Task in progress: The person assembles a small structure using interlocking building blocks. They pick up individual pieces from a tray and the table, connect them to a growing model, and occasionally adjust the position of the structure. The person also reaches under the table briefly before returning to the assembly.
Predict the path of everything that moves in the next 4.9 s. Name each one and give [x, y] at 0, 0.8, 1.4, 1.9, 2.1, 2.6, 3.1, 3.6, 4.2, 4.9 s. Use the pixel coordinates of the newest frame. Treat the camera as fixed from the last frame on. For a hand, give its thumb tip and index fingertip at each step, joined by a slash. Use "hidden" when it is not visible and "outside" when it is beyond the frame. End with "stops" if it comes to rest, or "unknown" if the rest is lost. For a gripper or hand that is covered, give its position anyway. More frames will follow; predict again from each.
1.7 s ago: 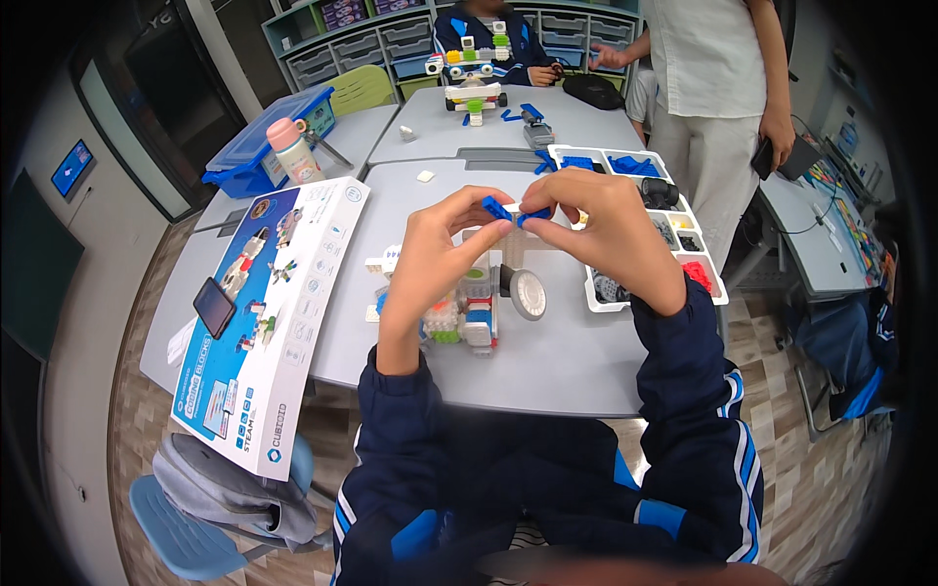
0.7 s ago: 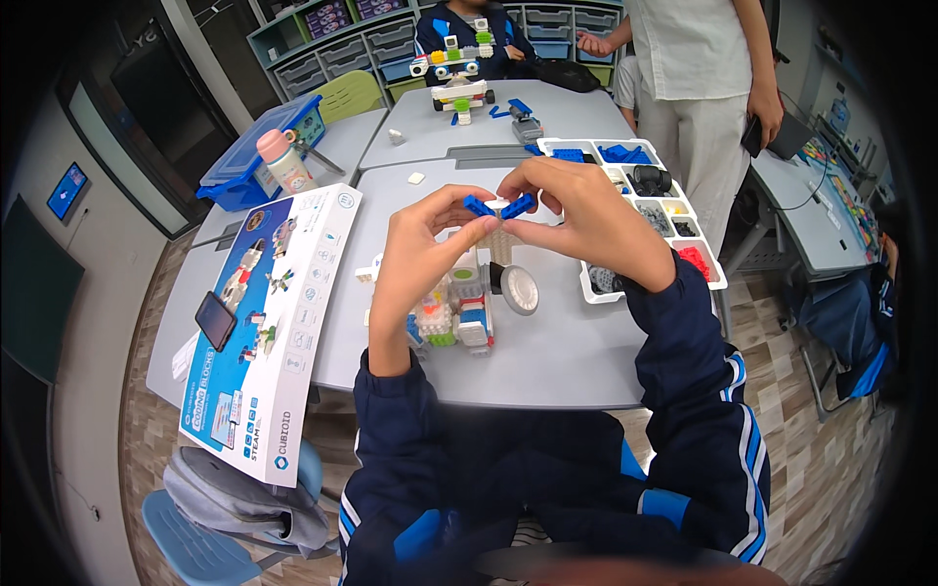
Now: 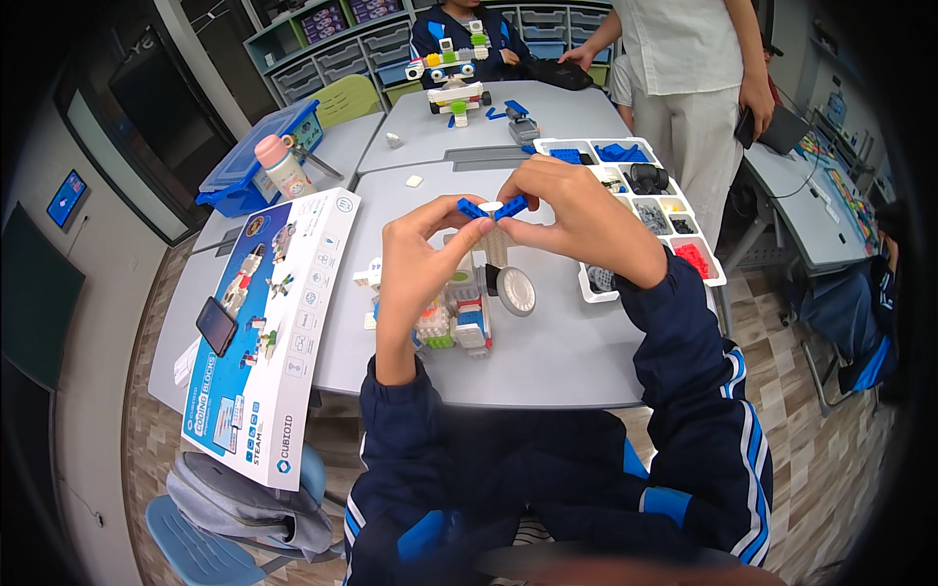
short blue beam: hidden hidden hidden [587, 144] [584, 170] [606, 223] stops
left hand: [488, 225]/[480, 207] [433, 298]/[408, 265] [442, 299]/[425, 267] [457, 288]/[438, 257] [456, 291]/[431, 257] [431, 316]/[369, 292] [428, 308]/[405, 286] [418, 313]/[401, 292] [420, 315]/[406, 298] [422, 314]/[409, 297]
right hand: [509, 230]/[517, 203] [650, 170]/[662, 174] [621, 179]/[627, 172] [602, 141]/[588, 133] [598, 166]/[585, 158] [615, 213]/[607, 211] [644, 193]/[639, 191] [678, 210]/[676, 203] [636, 192]/[628, 181] [566, 216]/[558, 193]

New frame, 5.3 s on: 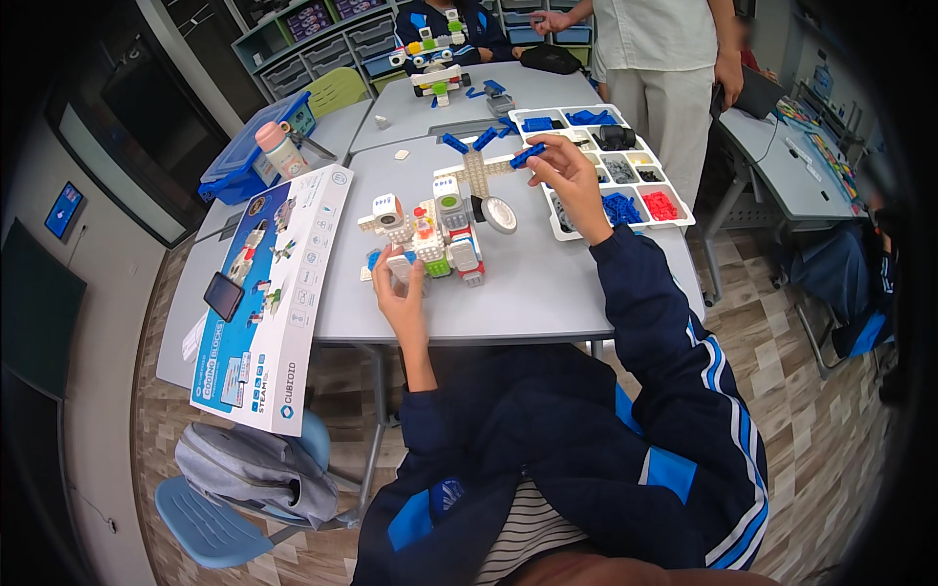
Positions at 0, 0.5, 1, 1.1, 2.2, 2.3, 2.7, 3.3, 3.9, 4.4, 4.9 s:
small black connector pin: hidden hidden hidden [652, 173] [540, 162] [509, 161] [478, 158] [481, 157] [517, 242] [644, 175] hidden
left hand: [417, 261]/[402, 250] [420, 264]/[402, 252] [413, 266]/[395, 253] [413, 266]/[396, 253] [407, 245]/[364, 218] [424, 207]/[395, 177] [466, 162]/[461, 149] [458, 162]/[449, 147] [510, 248]/[505, 238] [566, 307]/[562, 288] [565, 310]/[559, 294]
right hand: [531, 161]/[527, 140] [603, 154]/[604, 132] [660, 179]/[659, 176] [657, 174]/[657, 172] [552, 164]/[551, 154] [524, 166]/[523, 155] [489, 169]/[486, 156] [495, 162]/[489, 158] [533, 244]/[523, 234] [646, 175]/[648, 177] [674, 182]/[670, 175]

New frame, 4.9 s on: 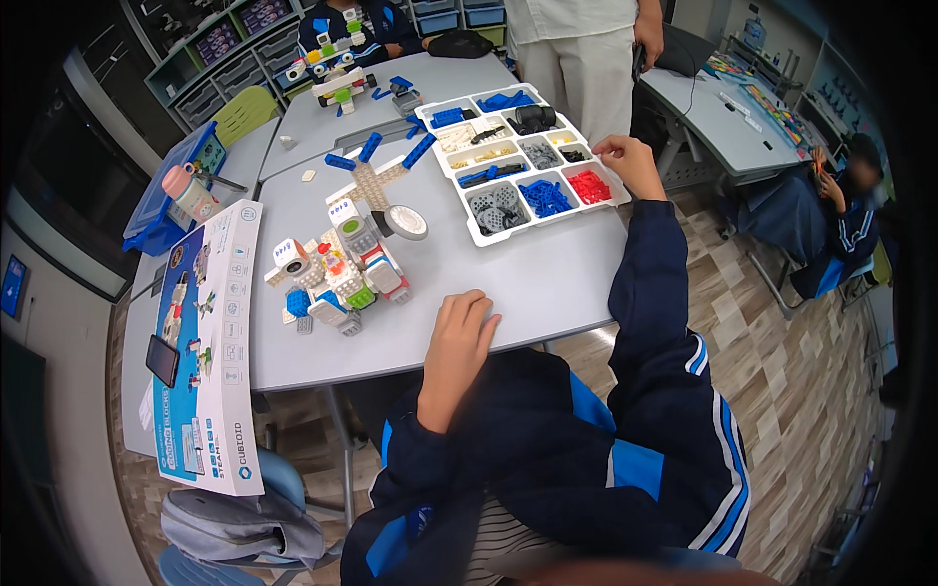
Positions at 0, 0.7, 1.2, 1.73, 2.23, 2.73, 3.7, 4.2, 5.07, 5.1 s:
right hand: [603, 157]/[598, 150] [600, 188]/[600, 180] [587, 174]/[589, 168] [527, 193]/[521, 190] [514, 206]/[503, 211] [526, 193]/[512, 198] [530, 181]/[517, 182] [508, 197]/[513, 184] [510, 176]/[512, 165] [511, 170]/[512, 160]

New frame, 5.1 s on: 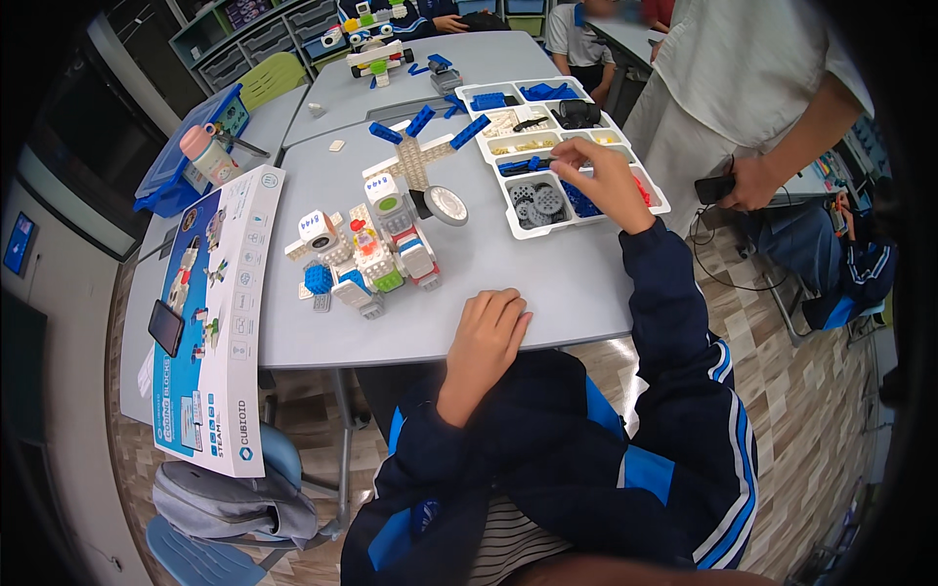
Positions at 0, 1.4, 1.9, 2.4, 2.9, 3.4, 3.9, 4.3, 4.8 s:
short blue beam: [532, 163] [491, 146] [415, 169] [410, 163] stops
left hand: [527, 318]/[524, 306] [529, 319]/[524, 307] [462, 289]/[458, 267] [416, 175]/[389, 146] [417, 172]/[399, 148] [411, 170]/[401, 149] [413, 174]/[399, 152] [395, 174]/[362, 145] [525, 313]/[523, 290]
right hand: [556, 164]/[558, 154] [497, 167]/[495, 144] [432, 176]/[423, 159] [429, 172]/[423, 152] [430, 165]/[432, 151] [432, 161]/[441, 138] [427, 172]/[430, 142] [542, 123]/[541, 104] [542, 141]/[544, 131]

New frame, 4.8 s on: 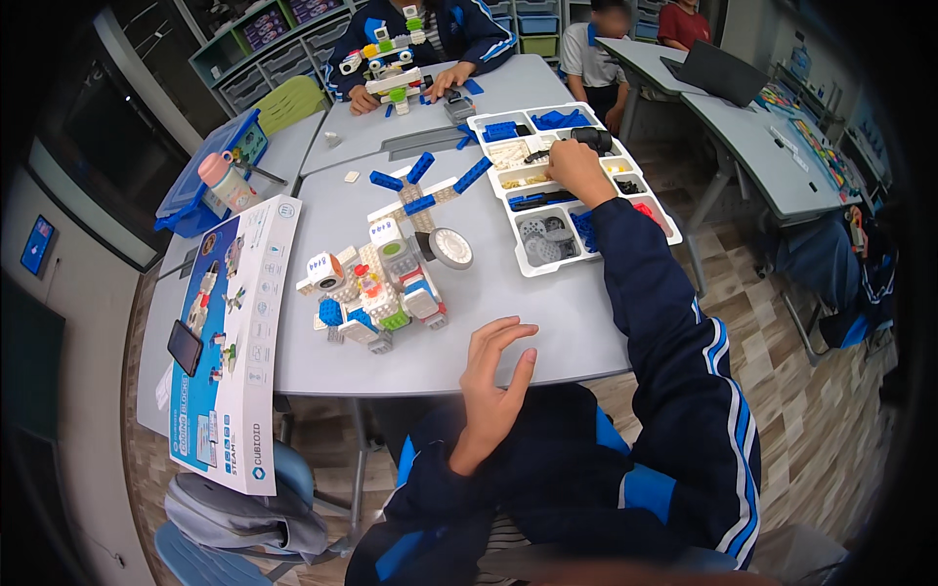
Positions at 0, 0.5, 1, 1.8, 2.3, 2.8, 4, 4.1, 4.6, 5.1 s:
white building-block robot model: [390, 253] [390, 253] [390, 253] [403, 248] [413, 251] [413, 252] [409, 257] [405, 251] stops
small tan connector pin: hidden [546, 106] [499, 176] [420, 181] [414, 182] [411, 183] hidden hidden hidden hidden
left hand: [530, 351]/[528, 329] [516, 352]/[519, 336] [393, 266]/[386, 248] [407, 192]/[405, 187] [410, 190]/[407, 177] [410, 191]/[407, 178] [405, 195]/[397, 187] [403, 198]/[394, 188] [383, 221]/[364, 194] [365, 312]/[356, 286]
right hand: [554, 171]/[556, 161] [553, 105]/[545, 112] [501, 178]/[501, 171] [434, 194]/[429, 181] [426, 194]/[429, 185] [424, 195]/[432, 190] [447, 288]/[432, 270] [480, 297]/[471, 293] [555, 164]/[547, 164] [556, 166]/[560, 163]

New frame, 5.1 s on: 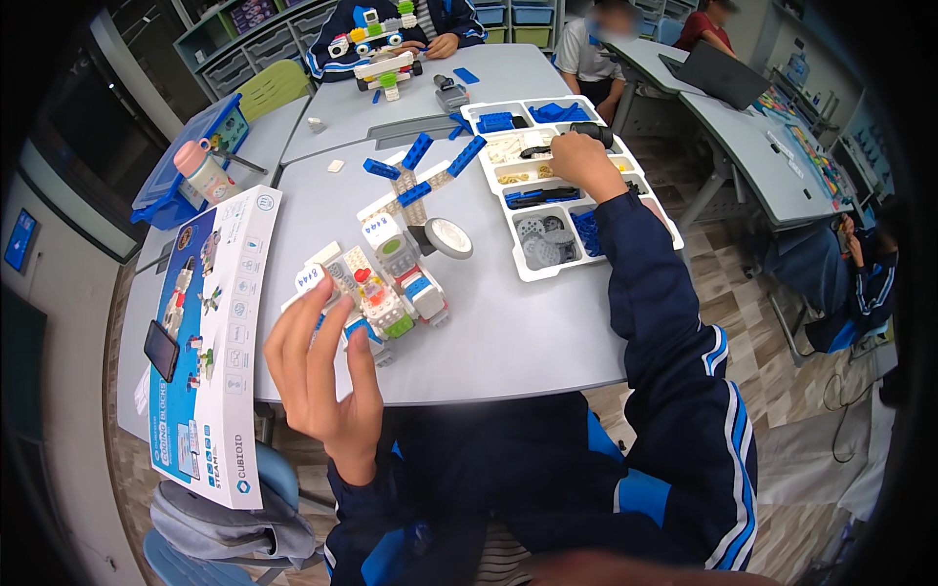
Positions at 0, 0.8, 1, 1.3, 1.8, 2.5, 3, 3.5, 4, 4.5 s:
small tan connector pin: hidden hidden hidden hidden [521, 169] [465, 153] [402, 178] [434, 183] hidden hidden
left hand: [353, 325]/[342, 298] [341, 381]/[334, 361] [333, 387]/[325, 367] [330, 389]/[322, 369] [332, 390]/[324, 368] [378, 209]/[357, 178] [390, 186]/[388, 169] [366, 196]/[357, 172] [535, 405]/[545, 391] [523, 421]/[515, 421]
right hand: [554, 161]/[557, 157] [513, 166]/[509, 166] [512, 172]/[507, 173] [530, 167]/[524, 169] [538, 168]/[531, 170] [486, 152]/[474, 138] [414, 183]/[418, 171] [452, 193]/[450, 182] [539, 401]/[532, 396] [505, 409]/[508, 401]

